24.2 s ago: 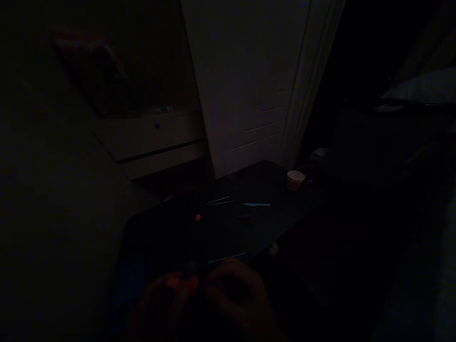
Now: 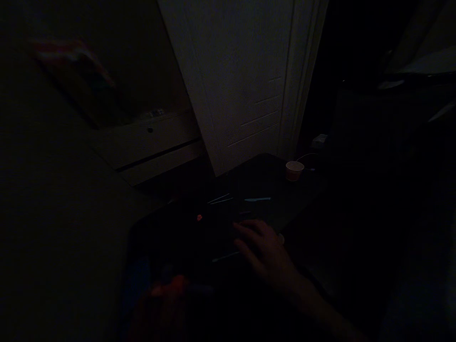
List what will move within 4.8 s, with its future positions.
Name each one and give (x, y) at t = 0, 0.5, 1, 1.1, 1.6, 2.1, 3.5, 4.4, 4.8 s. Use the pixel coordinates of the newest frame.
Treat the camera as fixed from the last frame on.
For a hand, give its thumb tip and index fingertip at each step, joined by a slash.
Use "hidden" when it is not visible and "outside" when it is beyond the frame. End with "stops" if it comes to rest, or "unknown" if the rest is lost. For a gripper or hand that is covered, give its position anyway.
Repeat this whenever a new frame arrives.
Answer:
small dark clay strip: (245, 213) (230, 230) (205, 256) (204, 264) (200, 271) (206, 271) (197, 276) (198, 276) hidden
right hand: (239, 242)/(233, 225) (242, 215)/(233, 209) (204, 263)/(206, 257) (205, 269)/(204, 264) (201, 278)/(198, 275) (204, 277)/(200, 279) (200, 280)/(198, 279) (198, 282)/(194, 279) (202, 267)/(192, 263)

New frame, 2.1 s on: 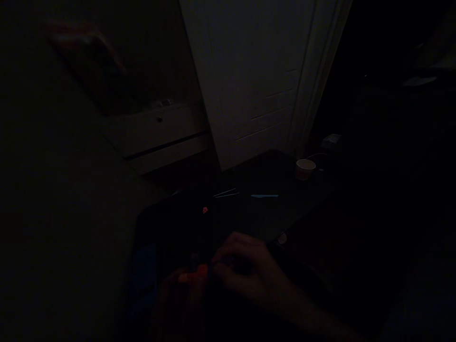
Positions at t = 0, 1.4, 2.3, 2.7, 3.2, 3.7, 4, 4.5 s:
orange and dark blue clay model: (195, 273) (193, 275) (195, 273) (192, 269) (195, 259) (200, 259) stops
small dark clay strip: (217, 262) (209, 267) (209, 267) hidden hidden hidden hidden hidden
left hand: (197, 304)/(199, 285) (190, 301)/(201, 281) (193, 293)/(202, 277) (195, 284)/(192, 275) (200, 263)/(194, 256) (204, 263)/(198, 253) (204, 263)/(198, 252) (205, 262)/(196, 248)
right hand: (215, 269)/(211, 270) (211, 272)/(209, 270) (209, 273)/(205, 270) (212, 258)/(202, 253) (223, 258)/(212, 230) (217, 265)/(201, 230) (217, 263)/(201, 233) (215, 265)/(199, 236)

